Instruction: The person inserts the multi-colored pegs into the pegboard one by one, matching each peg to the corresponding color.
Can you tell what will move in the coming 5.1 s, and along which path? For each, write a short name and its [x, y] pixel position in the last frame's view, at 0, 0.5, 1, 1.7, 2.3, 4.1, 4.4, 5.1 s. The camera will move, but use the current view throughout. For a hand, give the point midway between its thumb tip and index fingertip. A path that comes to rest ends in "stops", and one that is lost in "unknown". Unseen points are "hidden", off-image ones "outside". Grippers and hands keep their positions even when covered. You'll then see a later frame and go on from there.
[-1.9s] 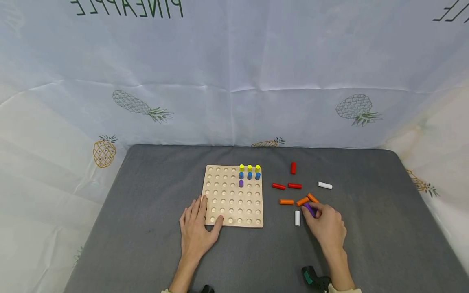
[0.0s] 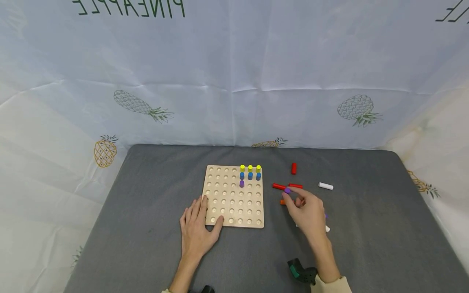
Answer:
purple peg: [287, 191] [279, 187] [268, 185] [255, 182] [250, 184] stops
right hand: [287, 194] [278, 190] [267, 187] [253, 184] [248, 184] [257, 189] [264, 193] [286, 200]

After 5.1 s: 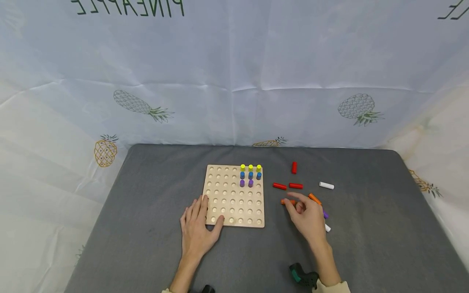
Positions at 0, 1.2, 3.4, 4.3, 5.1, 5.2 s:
purple peg: [325, 214] [320, 211] [302, 194] [282, 186] [263, 182] [262, 182]
right hand: [286, 200] [317, 211] [301, 197] [280, 187] [262, 183] [260, 184]

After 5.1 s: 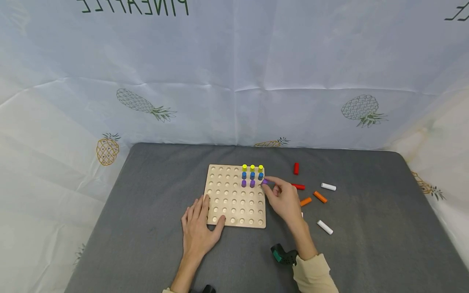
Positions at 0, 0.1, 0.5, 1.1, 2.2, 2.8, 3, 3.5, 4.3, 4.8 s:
right hand: [264, 184] [262, 184] [260, 185] [260, 185] [275, 197] [283, 203] stops

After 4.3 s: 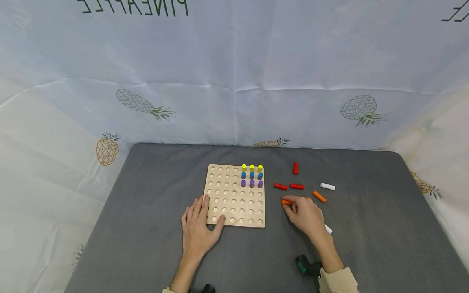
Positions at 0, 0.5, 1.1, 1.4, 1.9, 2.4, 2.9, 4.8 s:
orange peg: [287, 202] [286, 199] [282, 196] [280, 195] [274, 191] [265, 190] [259, 189] [243, 191]
right hand: [284, 205] [283, 203] [282, 201] [279, 199] [272, 195] [264, 193] [257, 192] [240, 194]

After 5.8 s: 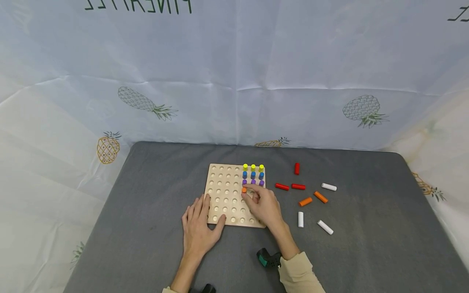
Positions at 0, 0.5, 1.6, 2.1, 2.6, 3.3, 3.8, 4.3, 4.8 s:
right hand: [241, 192] [245, 192] [266, 199] [280, 202] [293, 205] [303, 206] [301, 205] [301, 204] [300, 201]

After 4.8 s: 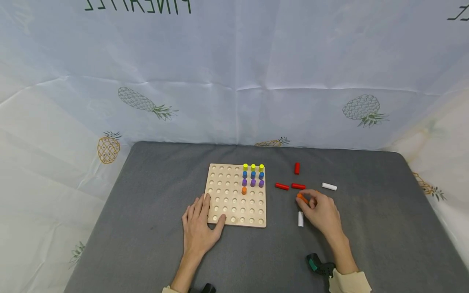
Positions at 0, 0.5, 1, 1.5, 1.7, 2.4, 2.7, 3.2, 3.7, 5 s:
orange peg: [302, 198] [297, 193] [289, 191] [279, 189] [275, 190] [260, 189] [255, 189] stops
right hand: [299, 200] [296, 197] [288, 194] [278, 193] [274, 192] [258, 191] [253, 191] stops

